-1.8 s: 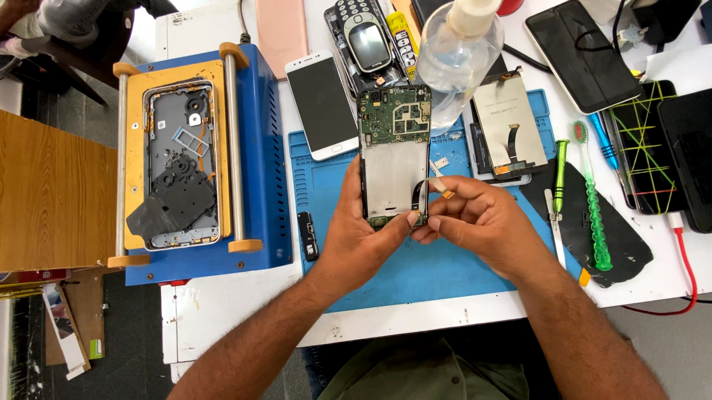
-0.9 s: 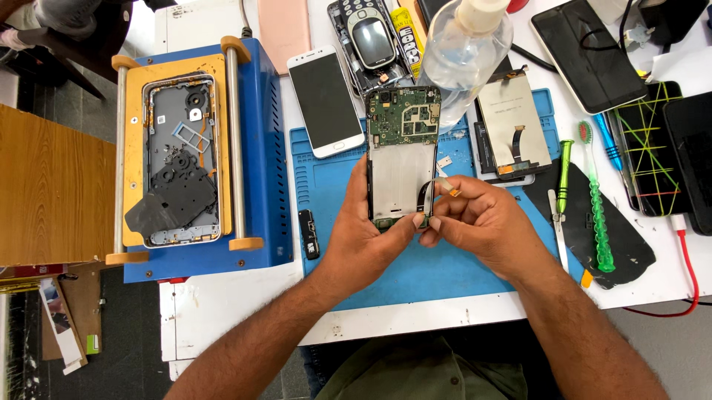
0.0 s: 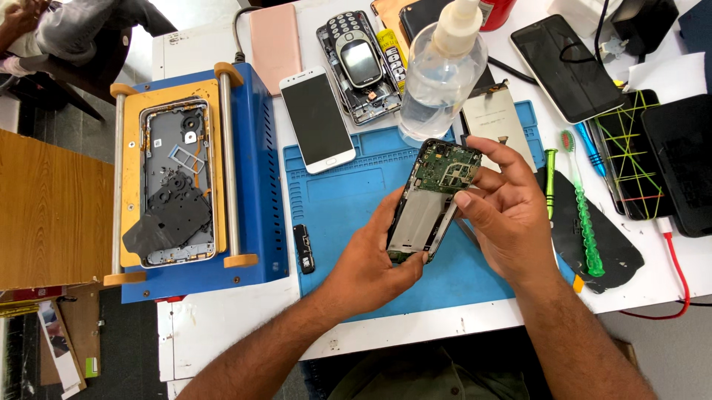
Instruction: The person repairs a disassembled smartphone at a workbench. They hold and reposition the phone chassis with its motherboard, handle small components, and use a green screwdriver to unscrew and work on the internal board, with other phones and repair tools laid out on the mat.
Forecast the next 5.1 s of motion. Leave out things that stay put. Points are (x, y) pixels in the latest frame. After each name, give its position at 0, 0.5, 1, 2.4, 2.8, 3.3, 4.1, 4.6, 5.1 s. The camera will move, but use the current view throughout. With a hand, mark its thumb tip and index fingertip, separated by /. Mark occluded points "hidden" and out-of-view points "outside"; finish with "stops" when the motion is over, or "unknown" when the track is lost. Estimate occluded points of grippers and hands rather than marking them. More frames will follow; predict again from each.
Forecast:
open smartphone chassis with green motherboard: (432, 202) (434, 205) (436, 205) (411, 214) (357, 202) (386, 313) (416, 277) (405, 273) (412, 270)
left hand: (424, 258)/(415, 184) (428, 262)/(420, 188) (427, 263)/(420, 191) (421, 248)/(418, 226) (363, 225)/(374, 216) (390, 372)/(401, 309) (388, 346)/(387, 332) (382, 336)/(385, 330) outside
right hand: (461, 197)/(471, 142) (461, 198)/(472, 147) (457, 198)/(473, 151) (426, 227)/(444, 158) (464, 246)/(479, 165) (408, 393)/(428, 305) (465, 329)/(439, 259) (451, 331)/(434, 257) (447, 303)/(440, 237)

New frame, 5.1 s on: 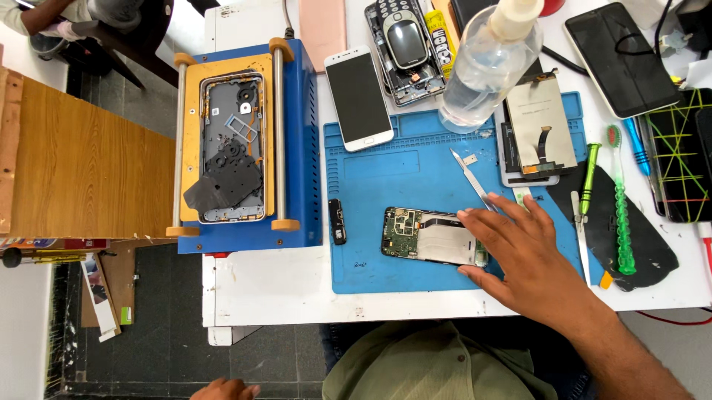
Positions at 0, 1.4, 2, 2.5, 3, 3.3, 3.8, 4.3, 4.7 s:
small black speaker module: (337, 221) (337, 221) (337, 221) (337, 221) (337, 221) (337, 221) (337, 221) (362, 209) (442, 255)
left hand: (263, 382)/(249, 391) (429, 310)/(406, 242) (429, 301)/(407, 240) (433, 300)/(415, 236) (431, 290)/(405, 228) (432, 292)/(403, 231) (365, 257)/(350, 215) (361, 254)/(358, 212) (446, 286)/(436, 223)
right hand: (463, 274)/(463, 217) (415, 308)/(429, 245) (421, 290)/(436, 238) (458, 291)/(466, 243) (588, 248)/(601, 232) (576, 255)/(588, 237) (503, 288)/(500, 268) (512, 302)/(506, 284) (516, 314)/(510, 293)

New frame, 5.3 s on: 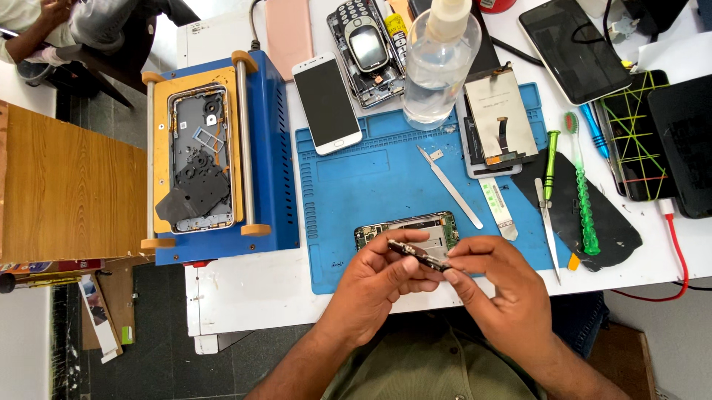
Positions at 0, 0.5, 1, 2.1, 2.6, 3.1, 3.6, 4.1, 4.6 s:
small black speaker module: (419, 256) (428, 284) (431, 316) (453, 239) (456, 260) (453, 264) (461, 262) (443, 223) (440, 222)
left hand: (412, 256)/(426, 235) (403, 274)/(421, 289) (438, 312)/(425, 321) (421, 263)/(404, 217) (418, 256)/(411, 223) (421, 257)/(428, 222) (423, 258)/(432, 224) (418, 255)/(423, 221) (417, 251)/(417, 221)
right hand: (449, 278)/(453, 264) (457, 288)/(442, 282) (441, 354)/(433, 295) (456, 278)/(450, 210) (454, 295)/(451, 227) (453, 302)/(452, 236) (463, 297)/(459, 231) (449, 257)/(441, 200) (445, 254)/(433, 198)

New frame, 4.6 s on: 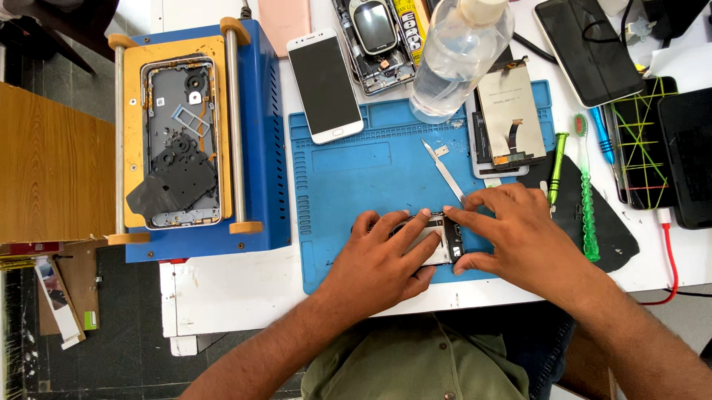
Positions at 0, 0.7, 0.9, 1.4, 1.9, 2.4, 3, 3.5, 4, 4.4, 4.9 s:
open smartphone chassis with green motherboard: (418, 241) (422, 245) (422, 244) (420, 245) (416, 245) (383, 244) (383, 244) (383, 244) (383, 244) (412, 240) (401, 237)
small black speaker module: (454, 239) (455, 243) (455, 243) (452, 244) (437, 243) stops
green screwdriver: (556, 168) (556, 168) (556, 168) (556, 168) (556, 168) (560, 174) (660, 218) outside outside (548, 234) (528, 231)
metal tweezers: (544, 189) (544, 189) (544, 189) (544, 189) (544, 189) (544, 189) (546, 252) (545, 250) (555, 211) stops
left hand: (428, 270)/(430, 237) (439, 277)/(454, 248) (439, 278)/(458, 247) (438, 278)/(456, 249) (431, 282)/(454, 253) (490, 290)/(493, 251) (572, 336)/(551, 316) (586, 356)/(593, 304) (588, 295)/(594, 283) (429, 248)/(432, 242) (457, 269)/(459, 257)
right hand: (457, 274)/(447, 212) (466, 282)/(453, 220) (475, 273)/(469, 227) (473, 276)/(467, 235) (562, 236)/(563, 211) (565, 205)/(582, 168) (649, 238)/(654, 221) (705, 303)/outside (707, 309)/outside (540, 252)/(606, 201) (518, 245)/(585, 203)

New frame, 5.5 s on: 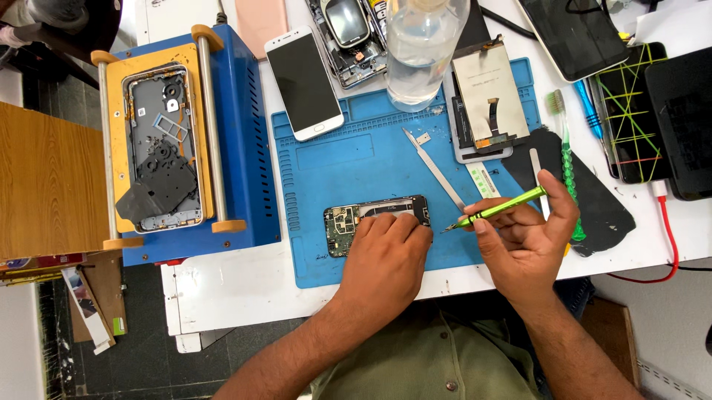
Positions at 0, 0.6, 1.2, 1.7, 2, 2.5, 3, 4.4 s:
open smartphone chassis with green motherboard: (376, 222) (344, 228) (344, 228) (344, 228) (344, 228) (352, 221) (348, 223) (353, 235)
green screwdriver: (500, 208) (488, 206) (459, 226) (441, 227) (448, 227) (438, 210) (399, 209) (401, 215)
left hand: (417, 248)/(423, 241) (409, 196)/(413, 200) (393, 200)/(394, 219) (389, 199)/(393, 218) (397, 207)/(401, 221) (391, 217)/(380, 180) (385, 215)/(376, 185) (389, 224)/(377, 205)
right hand: (480, 223)/(540, 174) (471, 219)/(530, 173) (438, 229)/(506, 205) (425, 228)/(477, 218) (427, 226)/(479, 215) (433, 219)/(470, 186) (406, 219)/(402, 193) (397, 227)/(395, 193)

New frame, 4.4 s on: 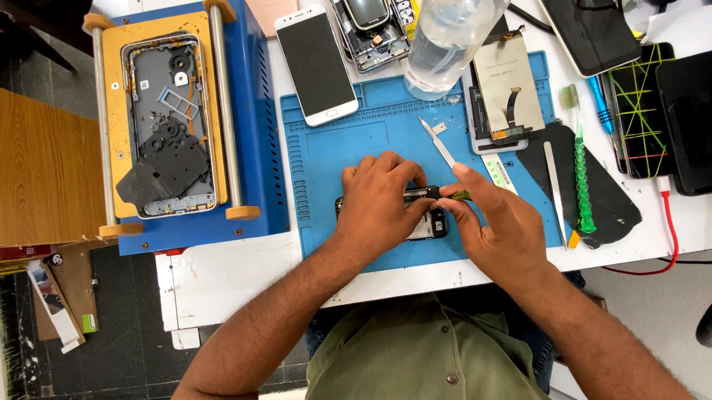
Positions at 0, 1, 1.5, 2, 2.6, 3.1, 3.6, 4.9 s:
open smartphone chassis with green motherboard: (405, 216) (404, 214) (402, 213) (397, 201) (397, 211) (410, 197) (410, 171) (406, 225)
small black speaker module: (438, 216) (438, 216) (438, 216) (438, 216) (436, 215) (426, 191) (415, 204) (424, 180)
green screwdriver: (459, 196) (499, 220) (467, 245) (445, 238) (469, 214) (480, 187) (478, 178) (466, 169)
left hand: (430, 208)/(418, 188) (432, 218)/(426, 182) (432, 216)/(428, 188) (429, 207)/(426, 181) (429, 208)/(427, 185) (423, 199)/(420, 179) (421, 202)/(418, 178) (410, 156)/(432, 139)
right hand: (444, 209)/(457, 172) (492, 241)/(494, 208) (458, 268)/(444, 241) (444, 259)/(441, 245) (441, 250)/(454, 219) (448, 216)/(451, 194) (447, 218)/(450, 183) (456, 170)/(445, 162)

